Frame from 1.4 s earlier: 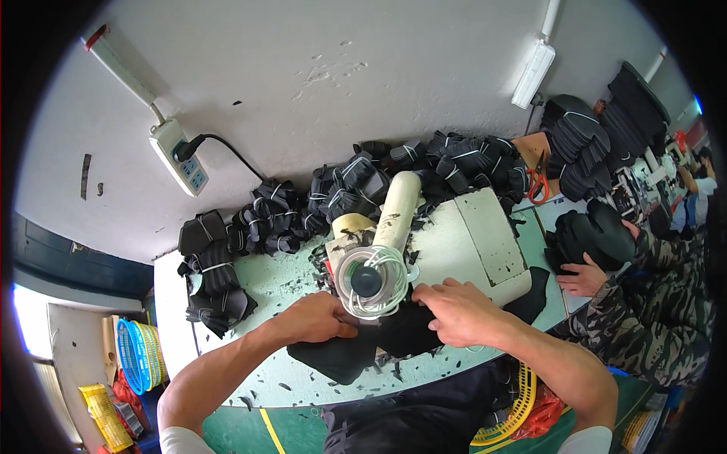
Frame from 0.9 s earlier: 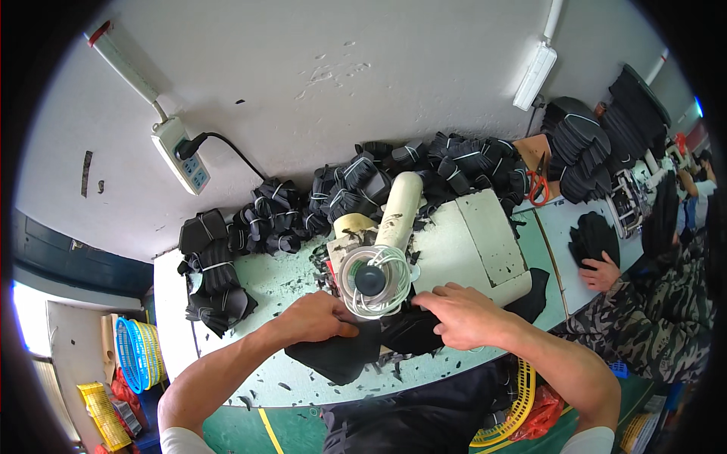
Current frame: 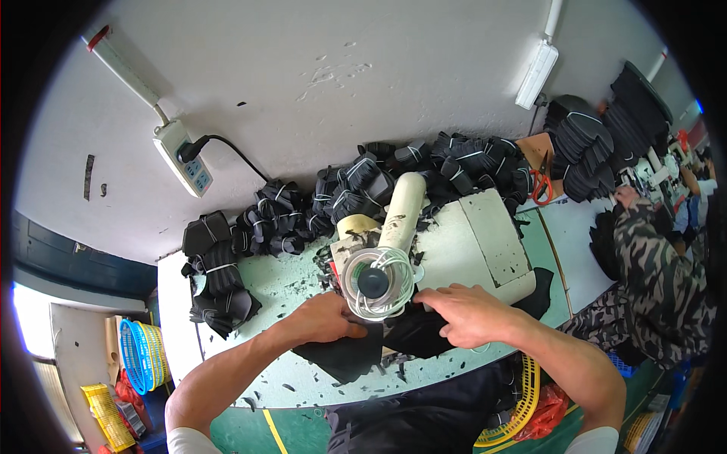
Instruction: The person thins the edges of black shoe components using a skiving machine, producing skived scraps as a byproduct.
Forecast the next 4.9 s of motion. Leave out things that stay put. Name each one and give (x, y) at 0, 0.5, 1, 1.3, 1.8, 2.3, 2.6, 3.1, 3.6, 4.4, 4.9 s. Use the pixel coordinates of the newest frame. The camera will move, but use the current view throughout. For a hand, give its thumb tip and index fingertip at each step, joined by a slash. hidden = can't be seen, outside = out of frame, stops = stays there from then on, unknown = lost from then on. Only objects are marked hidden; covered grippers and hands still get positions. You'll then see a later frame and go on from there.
stack of dark grey shoe pieces: (344, 354) (347, 351) (353, 348) (351, 349) (388, 371) (429, 394) (422, 398) (433, 391) (358, 429) (384, 433) (348, 405)
small stack of black shoe pieces: (537, 295) (537, 295) (537, 295) (537, 295) (537, 295) (537, 295) (522, 300) (529, 347) hidden hidden hidden
white rubber band: hidden hidden hidden hidden hidden (475, 337) (475, 337) (475, 337) (475, 337) (442, 388) (412, 425)
left hand: (365, 332)/(365, 315) (367, 329)/(367, 306) (368, 323)/(365, 310) (365, 329)/(363, 322) (368, 327)/(365, 321) (429, 385)/(441, 375) (426, 395)/(426, 377) (435, 389)/(439, 374) (349, 450)/(356, 402) outside/(389, 409) (339, 439)/(366, 405)
right hand: (457, 325)/(432, 316) (458, 322)/(432, 313) (459, 327)/(429, 317) (450, 332)/(429, 317) (453, 339)/(423, 324) (492, 373)/(497, 350) (521, 303)/(550, 290) (520, 354)/(537, 329) (466, 381)/(471, 370) (433, 396)/(414, 391) (443, 418)/(447, 425)

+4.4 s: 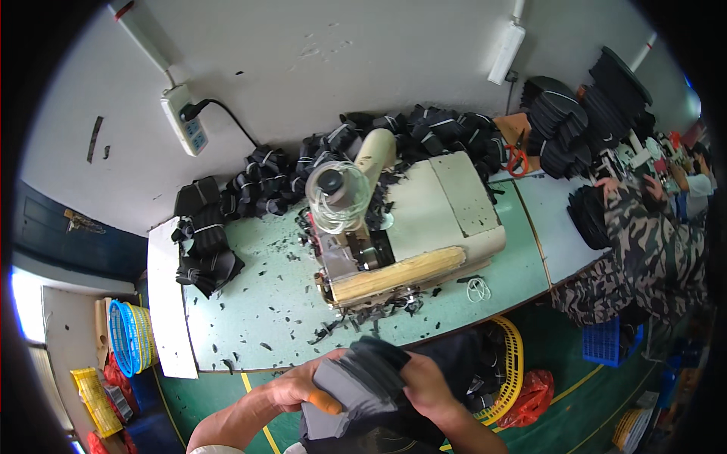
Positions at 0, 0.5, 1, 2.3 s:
stack of dark grey shoe pieces: (354, 386) (317, 352) (380, 354) (196, 277)
white rubber band: (415, 345) (383, 380) hidden hidden
left hand: (334, 412)/(360, 361) (306, 385)/(337, 357) (376, 392)/(366, 346) (199, 286)/(186, 291)
right hand: (404, 349)/(386, 345) (416, 374)/(421, 383) (370, 429)/(362, 370) (472, 396)/(480, 388)

